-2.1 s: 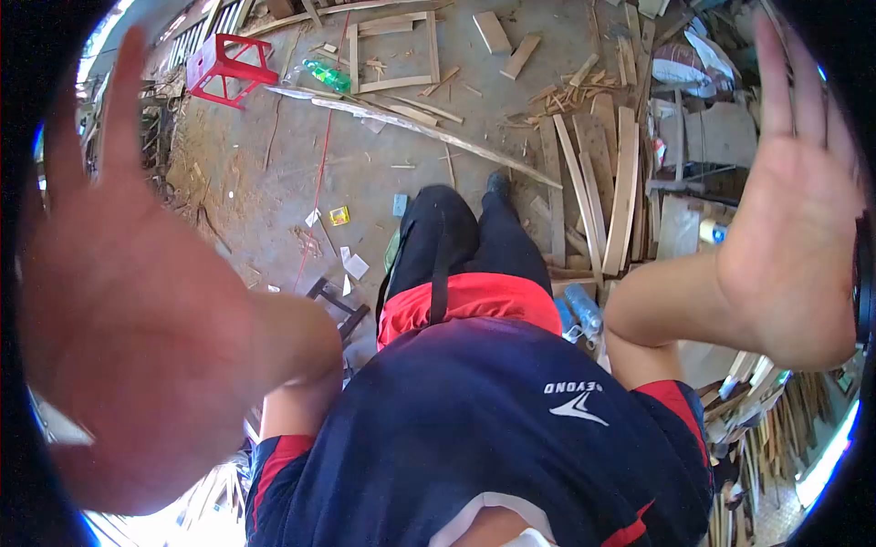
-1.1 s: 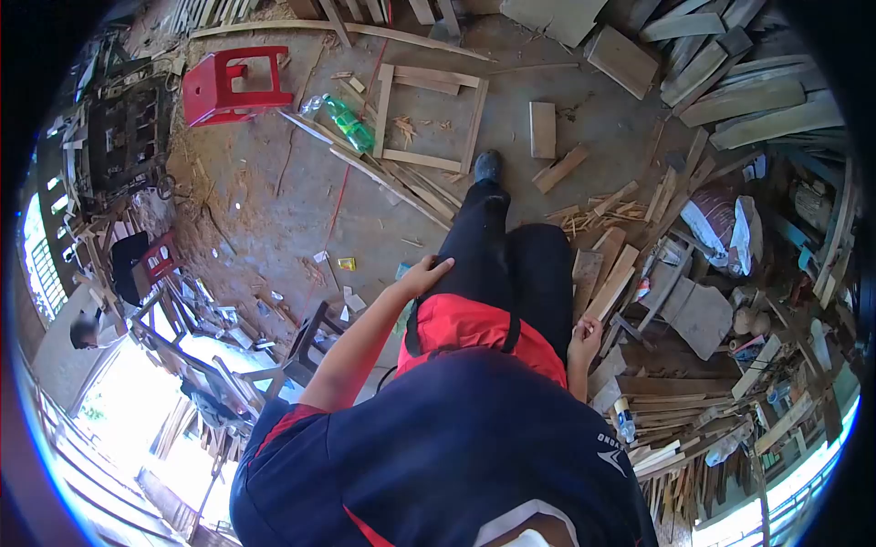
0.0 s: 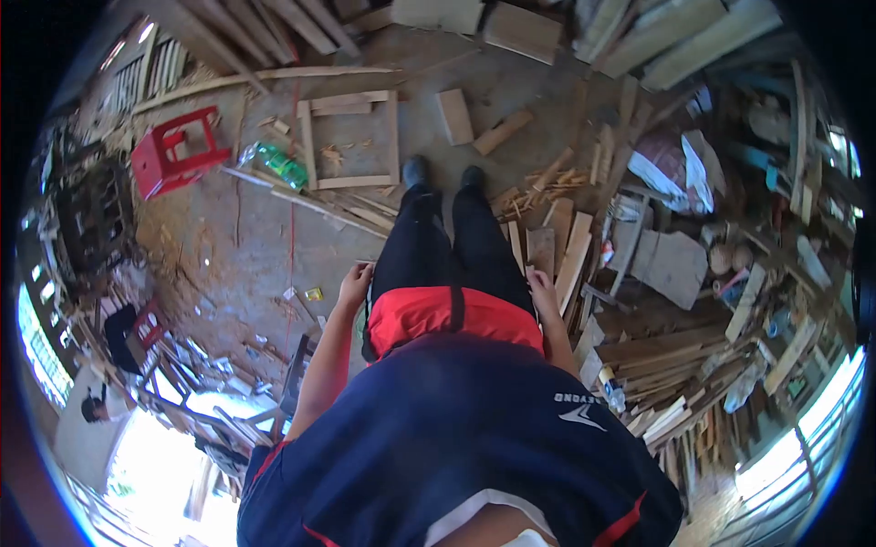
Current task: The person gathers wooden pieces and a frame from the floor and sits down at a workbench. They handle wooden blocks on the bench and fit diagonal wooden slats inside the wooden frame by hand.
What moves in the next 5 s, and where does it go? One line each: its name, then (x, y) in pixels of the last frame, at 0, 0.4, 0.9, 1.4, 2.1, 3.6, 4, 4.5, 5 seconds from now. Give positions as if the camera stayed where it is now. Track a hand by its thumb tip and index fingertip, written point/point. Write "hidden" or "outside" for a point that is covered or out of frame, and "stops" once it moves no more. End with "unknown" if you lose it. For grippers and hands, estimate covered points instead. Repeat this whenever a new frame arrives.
short pale wooden slat: (553, 170) (553, 170) (553, 170) (560, 160) (578, 128) (493, 147) (480, 149) (489, 136) (489, 136)
long curved wooden slat: hidden (577, 111) (577, 111) (577, 111) (577, 111) (452, 113) (444, 113) (442, 115) (437, 110)
left hand: (371, 263)/(371, 265) (400, 275)/(390, 277) (437, 205)/(414, 175) (415, 156)/(394, 140) (419, 169)/(397, 152) (435, 138)/(432, 122) (442, 127)/(435, 118) (436, 123)/(434, 125) (443, 124)/(429, 121)
right hand: (528, 270)/(527, 272) (516, 260)/(526, 271) (527, 182)/(534, 187) (550, 165)/(562, 173) (567, 134)/(576, 142) (491, 142)/(489, 139) (477, 148)/(474, 149) (473, 160)/(475, 156) (531, 180)/(534, 183)

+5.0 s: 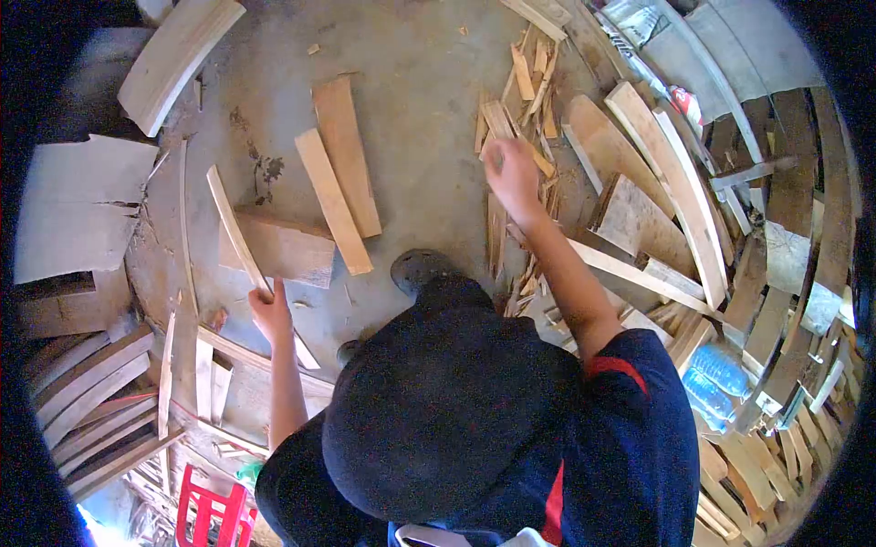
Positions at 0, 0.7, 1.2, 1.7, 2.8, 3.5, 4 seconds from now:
wide rectangular wooden block: (279, 248) (279, 248) (279, 248) (279, 248) (265, 265) (295, 242) (458, 185)
short pale wooden slat: (333, 201) (333, 201) (333, 201) (333, 201) hidden hidden (317, 174)
long curved wooden slat: (256, 267) (252, 254) (295, 190) (294, 220) (346, 228) (304, 137) (441, 268)
long narrow wooden slat: (500, 134) (489, 97) (314, 171) (283, 213) (323, 224) (290, 143) (462, 81)
left hand: (279, 276)/(268, 294) (279, 260)/(259, 276) (289, 246)/(286, 243) (297, 259)/(279, 258) (294, 275)/(240, 276) (325, 284)/(260, 270) (382, 214)/(324, 178)
right hand: (487, 150)/(496, 148) (488, 95)/(483, 101) (321, 254)/(322, 252) (306, 221)/(305, 220) (324, 259)/(316, 238) (325, 212)/(284, 243) (490, 144)/(432, 147)

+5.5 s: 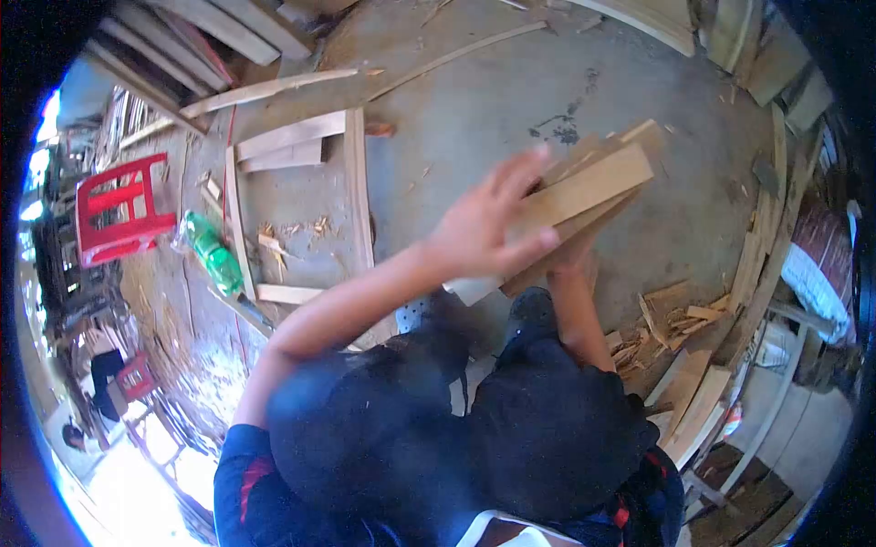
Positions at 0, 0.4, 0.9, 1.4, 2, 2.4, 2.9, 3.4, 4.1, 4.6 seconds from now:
rectangular wooden frame: (298, 205) (303, 219) (323, 170) (395, 151) (395, 151) (395, 151) (395, 151) (395, 151) (387, 156) (344, 159)
wide rectangular wooden block: (561, 219) (533, 263) (546, 270) (559, 285) (552, 289) (559, 288) (573, 287) (560, 286) (565, 270) (574, 274)
short pale wooden slat: (575, 196) (564, 218) (579, 227) (592, 246) (585, 250) (592, 249) (607, 248) (595, 244) (592, 226) (621, 189)
brown plank with dark notched edge: (575, 243) (572, 263) (586, 269) (592, 289) (586, 291) (593, 289) (599, 296) (590, 295) (625, 182) (628, 126)
long curved wooden slat: (479, 284) (457, 281) (462, 284) (473, 296) (468, 303) (475, 300) (486, 299) (476, 298) (469, 285) (433, 299)
long narrow wooden slat: (630, 139) (575, 173) (591, 189) (604, 210) (592, 211) (600, 210) (617, 214) (613, 212) (564, 207) (547, 176)
flat pale tapered board: (283, 156) (283, 156) (283, 156) (283, 156) (271, 146) (331, 161) (313, 50) hidden hidden hidden
left hand: (547, 238)/(550, 160) (375, 200)/(341, 187) (394, 181)/(366, 173) (453, 189)/(449, 180) (323, 142)/(324, 117) (369, 199)/(393, 160) (294, 17)/outside outside (440, 247)/(426, 220) (359, 253)/(349, 240)
right hand: (611, 209)/(565, 169) (599, 210)/(556, 183) (610, 221)/(575, 190) (620, 241)/(593, 208) (608, 236)/(581, 206) (617, 238)/(588, 207) (641, 248)/(611, 214) (640, 252)/(601, 213) (603, 201)/(578, 174) (597, 128)/(561, 96)

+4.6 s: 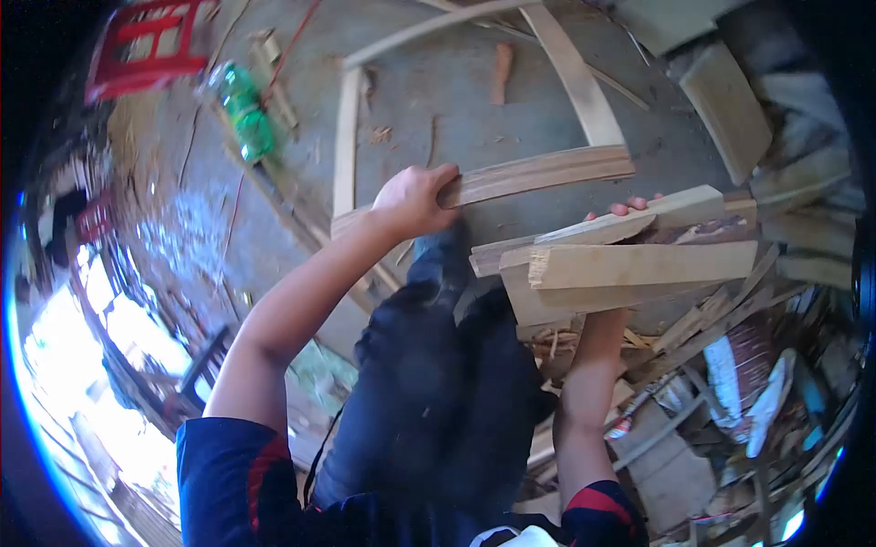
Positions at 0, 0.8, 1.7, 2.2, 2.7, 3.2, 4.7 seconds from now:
rectangular wooden frame: (472, 116) (320, 524) outside (266, 536) (220, 504) (187, 471) (136, 418)
wide rectangular wooden block: (595, 297) outside outside (228, 507) (201, 483) (167, 452) (119, 397)
short pale wooden slat: (643, 264) outside (261, 539) (224, 502) (197, 479) (163, 448) (116, 395)
brown plank with dark notched edge: (671, 234) outside (256, 532) (220, 503) (194, 479) (161, 449) (117, 396)
long curved wooden slat: (493, 260) outside (222, 518) (205, 492) (181, 470) (150, 442) (128, 402)
long narrow wooden slat: (609, 228) outside (261, 532) (221, 498) (193, 475) (160, 446) (115, 394)
left hand: (456, 203)/(448, 186) outside outside (273, 539)/(275, 541) (226, 504)/(227, 505) (194, 472)/(194, 473) (140, 417)/(140, 418)
right hand: (654, 224)/(650, 194) outside (243, 531)/(256, 528) (212, 495)/(224, 500) (187, 473)/(196, 477) (156, 445)/(161, 446) (113, 393)/(116, 394)

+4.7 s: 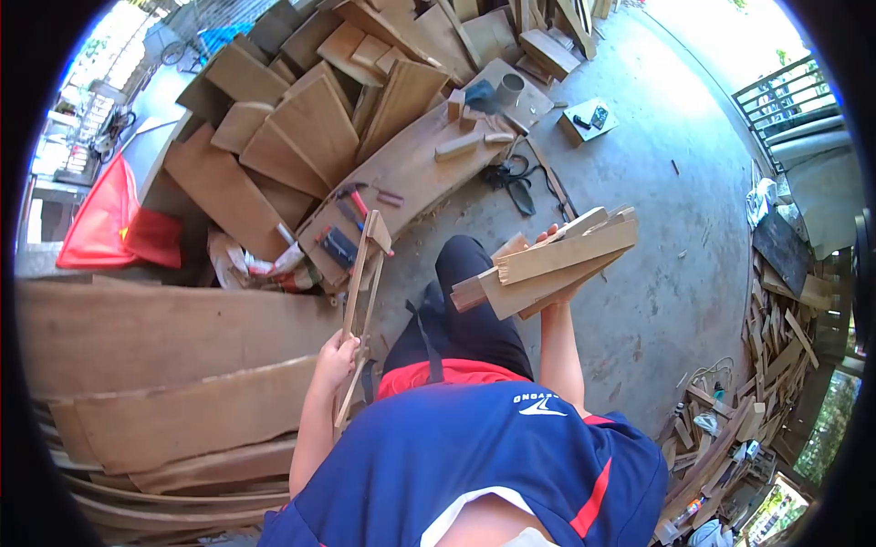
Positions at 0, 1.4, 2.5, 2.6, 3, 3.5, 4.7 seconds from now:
rectangular wooden frame: (361, 312) (413, 348) (355, 300) stops
wide rectangular wooden block: (547, 280) (452, 157) (391, 278) (394, 294) (390, 327) (393, 324) (395, 320)
short pale wooden slat: (567, 250) (434, 133) (384, 255) (387, 273) (381, 336) (386, 337) (391, 329)
brown plank with dark notched edge: (568, 284) hidden hidden hidden (383, 320) (390, 316) hidden
long curved wooden slat: (472, 291) (430, 214) (342, 257) (343, 284) (414, 311) (419, 322) hidden
long narrow wooden slat: (572, 228) (423, 158) hidden hidden hidden hidden hidden
left hand: (356, 337)/(354, 345) (400, 341)/(408, 343) (390, 285)/(384, 283) (399, 297)/(399, 294) (380, 334)/(389, 331) (391, 323)/(400, 343) (524, 290)/(521, 296)
right hand: (592, 252)/(568, 223) (427, 128)/(406, 133) (368, 249)/(379, 269) (364, 266)/(377, 283) (397, 286)/(407, 291) (449, 230)/(455, 231) (569, 192)/(566, 196)

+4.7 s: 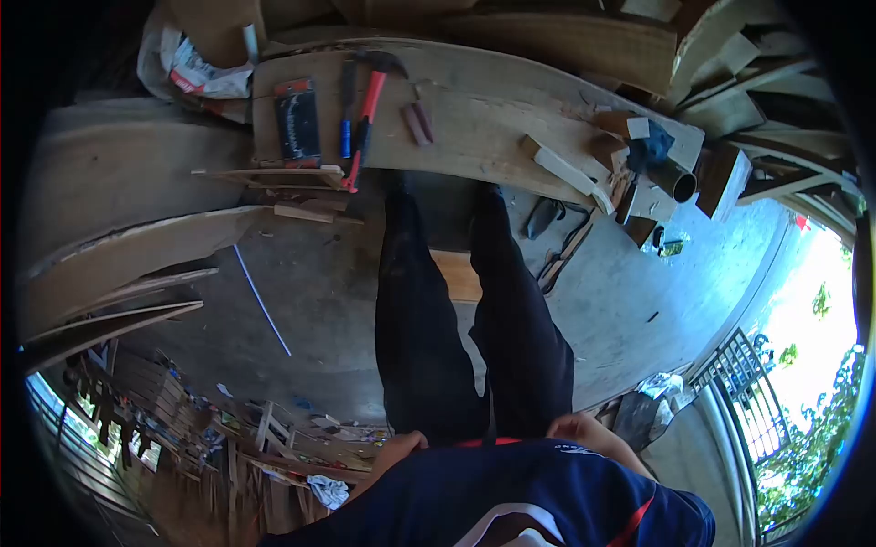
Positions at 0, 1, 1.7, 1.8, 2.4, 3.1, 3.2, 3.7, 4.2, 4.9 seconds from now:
left hand: (426, 452)/(420, 448) (405, 240)/(405, 237) (396, 234)/(400, 215) (387, 246)/(390, 229) (405, 237)/(400, 233) (404, 232)/(399, 230) (403, 230)/(397, 228) (387, 242)/(384, 242) (392, 270)/(392, 261) (399, 321)/(375, 312)
right hand: (551, 443)/(545, 442) (507, 264)/(509, 257) (493, 259)/(494, 250) (493, 258)/(495, 249) (489, 260)/(493, 251) (488, 255)/(494, 244) (491, 256)/(496, 245) (503, 246)/(508, 239) (524, 280)/(530, 267) (499, 310)/(519, 301)

